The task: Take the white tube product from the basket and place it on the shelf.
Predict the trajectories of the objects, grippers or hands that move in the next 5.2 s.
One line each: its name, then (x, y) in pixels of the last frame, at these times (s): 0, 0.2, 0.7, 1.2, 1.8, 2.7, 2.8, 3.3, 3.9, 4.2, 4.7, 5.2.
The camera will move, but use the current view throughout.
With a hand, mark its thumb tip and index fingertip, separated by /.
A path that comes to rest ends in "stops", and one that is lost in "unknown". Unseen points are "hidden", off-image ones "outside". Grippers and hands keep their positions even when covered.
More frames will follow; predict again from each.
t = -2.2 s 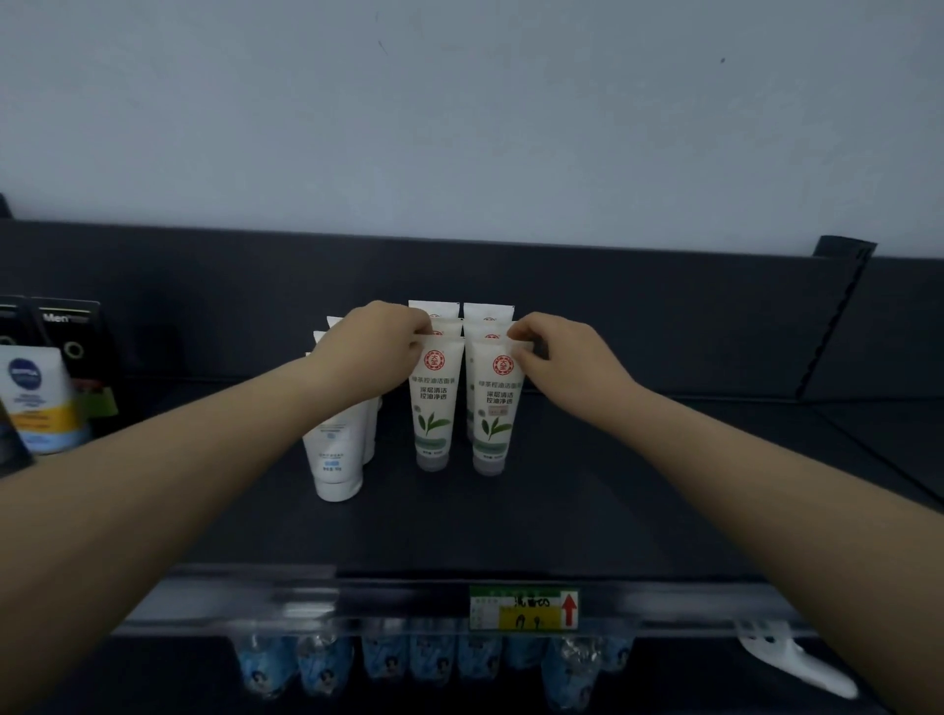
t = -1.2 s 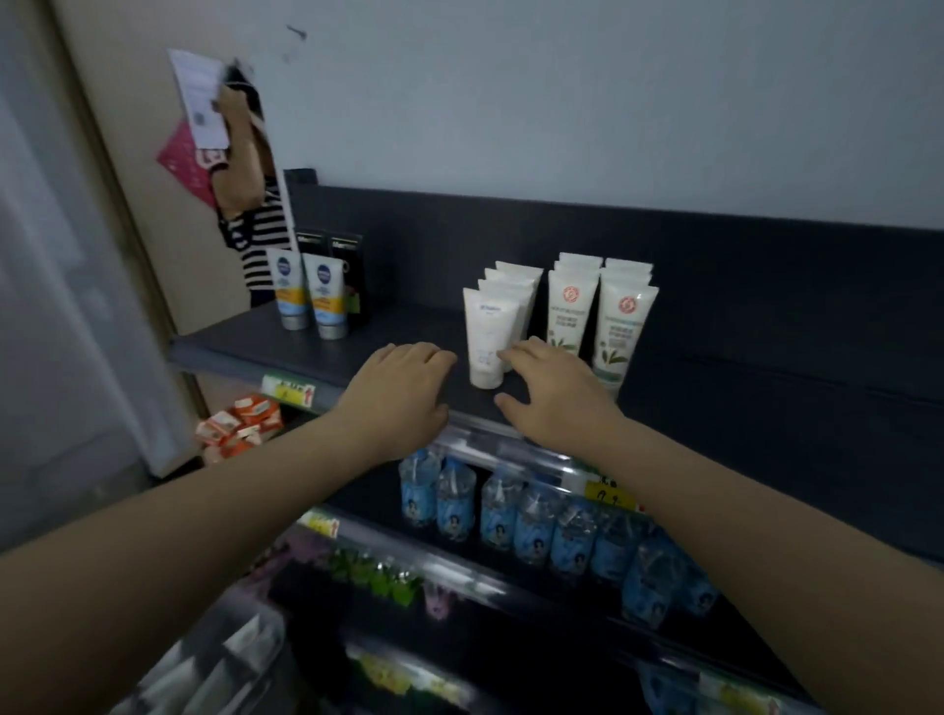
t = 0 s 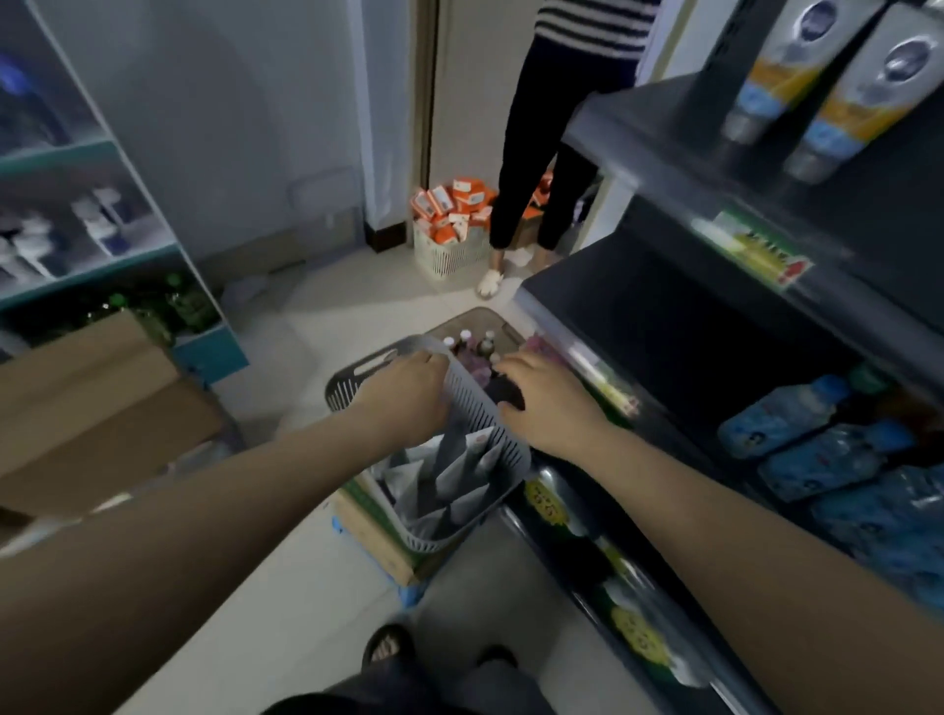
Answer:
white tube with green leaf print: hidden hidden (473, 420) (481, 430) (484, 435) (474, 383) (477, 380) (538, 390) (766, 504) outside outside outside
white tube with green leaf print: hidden hidden (475, 435) (479, 451) (482, 438) (488, 414) (492, 412) (574, 431) (846, 571) outside outside outside
left hand: (441, 396)/(442, 365) (428, 424)/(426, 403) (439, 431)/(444, 425) (460, 436)/(465, 427) (467, 434)/(472, 429) (454, 362)/(466, 362) (457, 355)/(471, 355) (532, 345)/(550, 356) (806, 439)/(813, 455) outside outside outside
right hand: (501, 402)/(495, 369) (493, 421)/(487, 397) (498, 446)/(482, 443) (491, 440)/(476, 442) (490, 441)/(486, 449) (509, 388)/(504, 391) (517, 387)/(514, 393) (616, 407)/(603, 408) outside/(935, 549) outside outside outside

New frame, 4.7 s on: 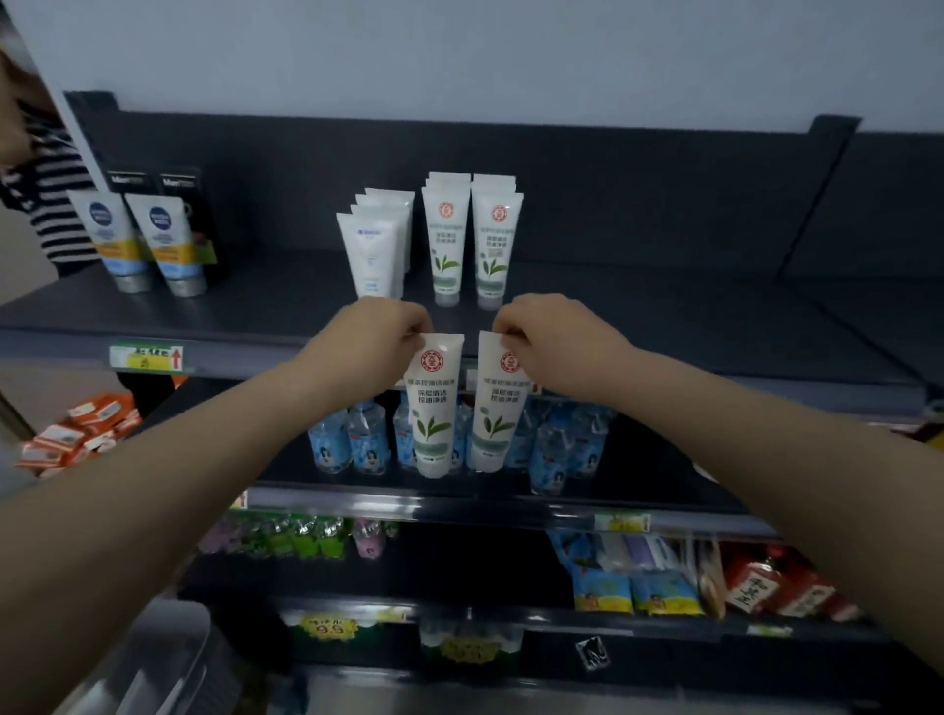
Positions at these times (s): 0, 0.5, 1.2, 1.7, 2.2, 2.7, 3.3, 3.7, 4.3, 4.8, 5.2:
white tube with green leaf print: (432, 404) (442, 296) (441, 259) (442, 258) stops
white tube with green leaf print: (499, 402) (500, 291) (493, 260) (488, 258) (484, 255) (487, 273) stops
left hand: (420, 328)/(427, 334) (432, 213)/(444, 219) (432, 189)/(442, 192) (433, 194)/(444, 197) (432, 199)/(443, 195) (411, 218)/(413, 202) (301, 366)/(297, 330) (125, 496)/(117, 461) outside outside outside
right hand: (505, 330)/(495, 340) (511, 218)/(504, 232) (502, 200)/(491, 205) (494, 201)/(487, 207) (481, 202)/(475, 187) (462, 230)/(457, 183) (348, 368)/(331, 314) (164, 492)/(139, 437) (12, 640)/outside (84, 692)/(62, 702) (160, 701)/outside

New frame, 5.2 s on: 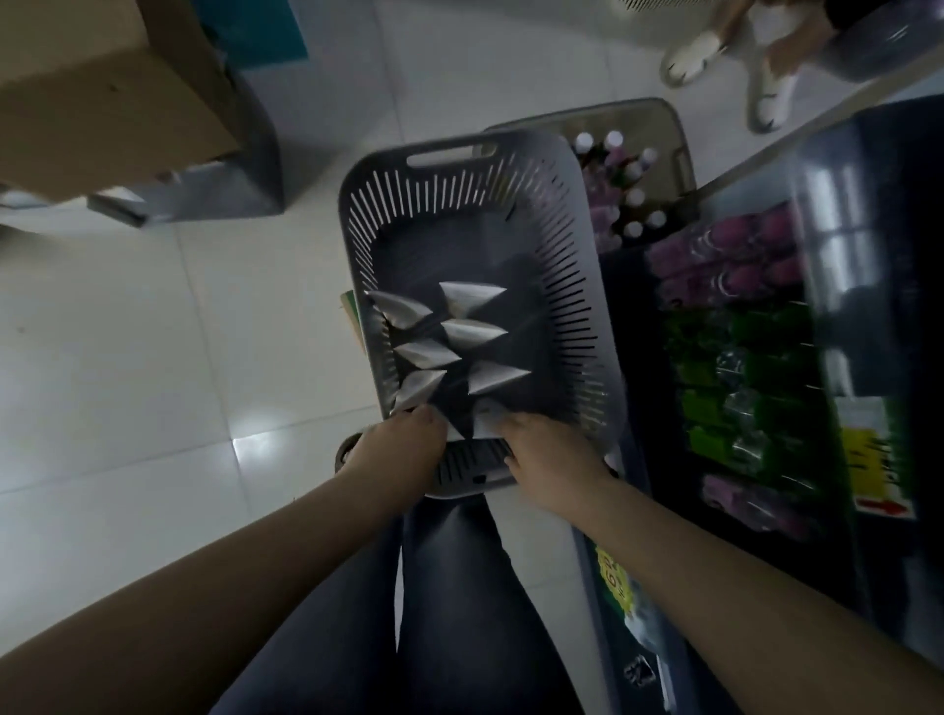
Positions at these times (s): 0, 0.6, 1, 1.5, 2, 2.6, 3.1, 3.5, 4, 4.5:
white FLORAL tube: (450, 432) (458, 417) (456, 422) (442, 461) outside outside hidden hidden hidden hidden
white FLORAL tube: (488, 420) (482, 417) (494, 418) (513, 456) outside hidden hidden hidden hidden hidden
left hand: (411, 454)/(427, 436) (436, 418)/(450, 405) (435, 406)/(455, 388) (419, 426)/(459, 417) outside unknown
right hand: (517, 448)/(498, 431) (513, 422)/(507, 430) (524, 419)/(516, 426) (560, 481)/(550, 485) outside unknown

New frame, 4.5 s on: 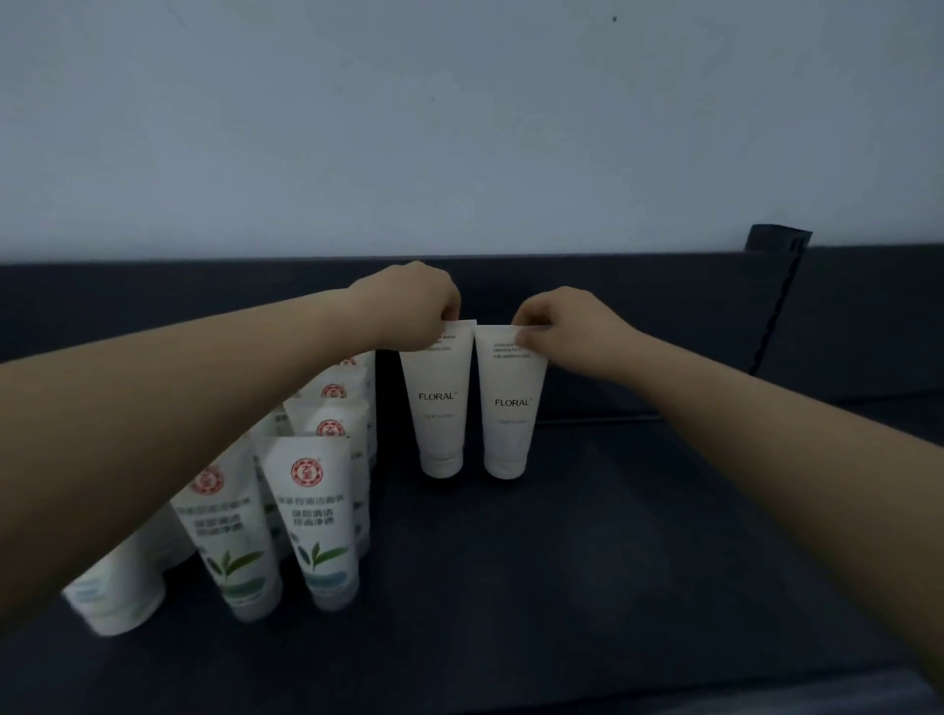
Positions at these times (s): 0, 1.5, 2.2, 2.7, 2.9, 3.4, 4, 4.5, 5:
left hand: (433, 314)/(445, 328) (427, 372)/(428, 323) outside unknown
right hand: (519, 328)/(507, 333) (475, 365)/(457, 298) outside unknown

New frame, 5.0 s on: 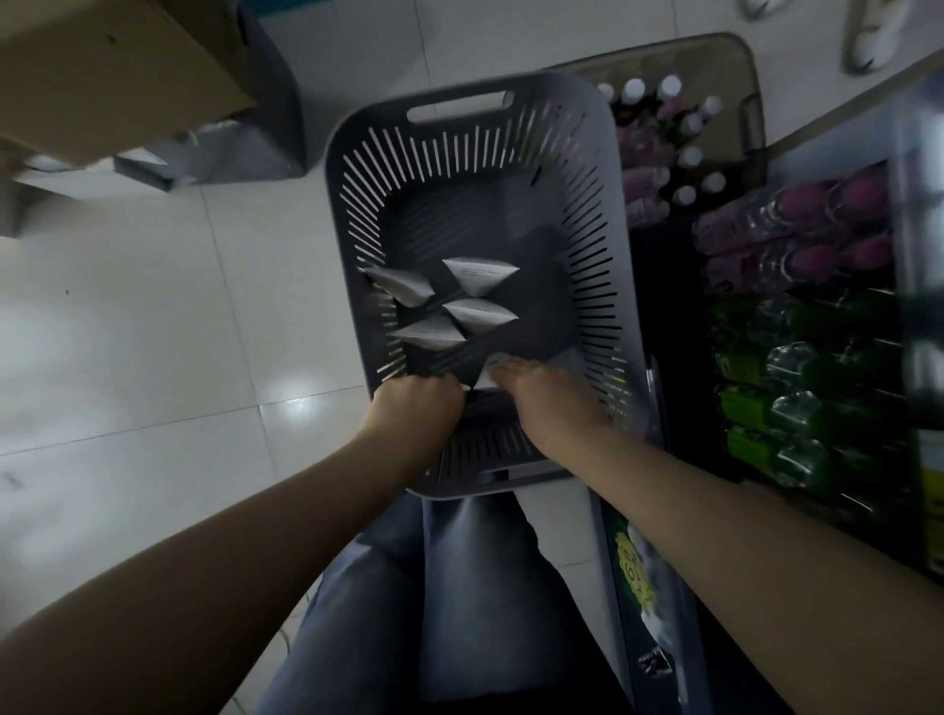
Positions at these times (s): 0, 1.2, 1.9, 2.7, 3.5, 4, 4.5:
white FLORAL tube: (463, 388) outside hidden hidden hidden hidden hidden
white FLORAL tube: (490, 373) outside hidden hidden hidden hidden hidden
left hand: (438, 396)/(445, 379) outside unknown
right hand: (519, 385)/(491, 371) outside unknown

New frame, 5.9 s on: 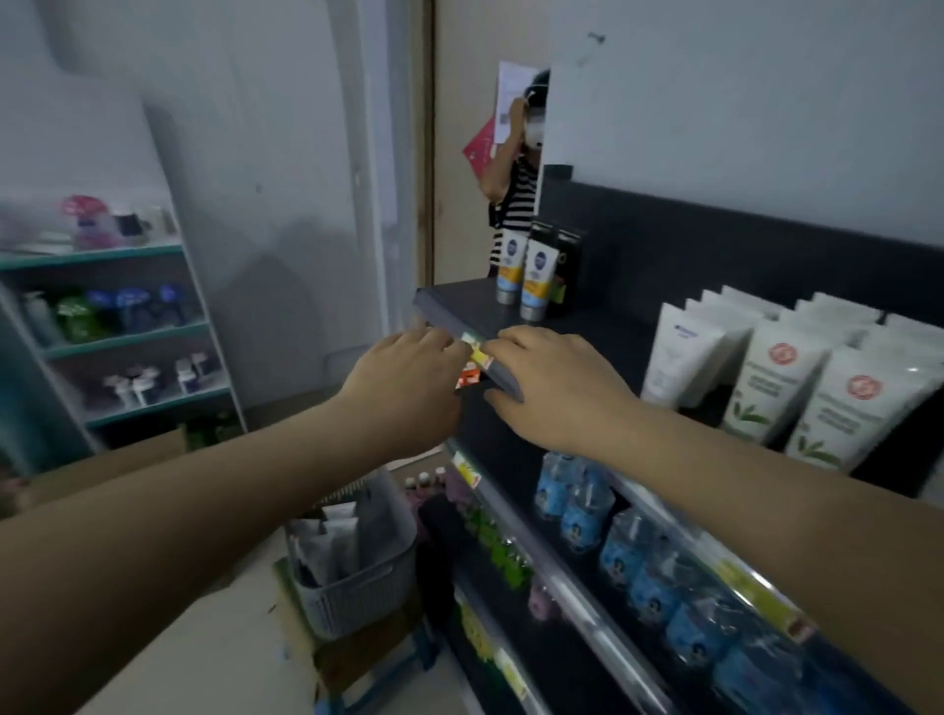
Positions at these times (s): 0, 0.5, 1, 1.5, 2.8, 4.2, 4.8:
white FLORAL tube: hidden (321, 557) (321, 557) (321, 557) (330, 536) (430, 586) outside
white FLORAL tube: hidden (338, 541) (338, 541) (338, 541) (337, 528) (455, 611) outside
left hand: (465, 385)/(470, 349) (267, 433)/(279, 402) (270, 459)/(277, 448) (299, 511)/(308, 503) (312, 511)/(319, 513) (424, 535)/(439, 541) (659, 701)/outside
right hand: (485, 385)/(481, 353) (293, 432)/(298, 407) (306, 458)/(304, 443) (330, 503)/(322, 495) (341, 506)/(338, 517) (476, 619)/(458, 593) outside

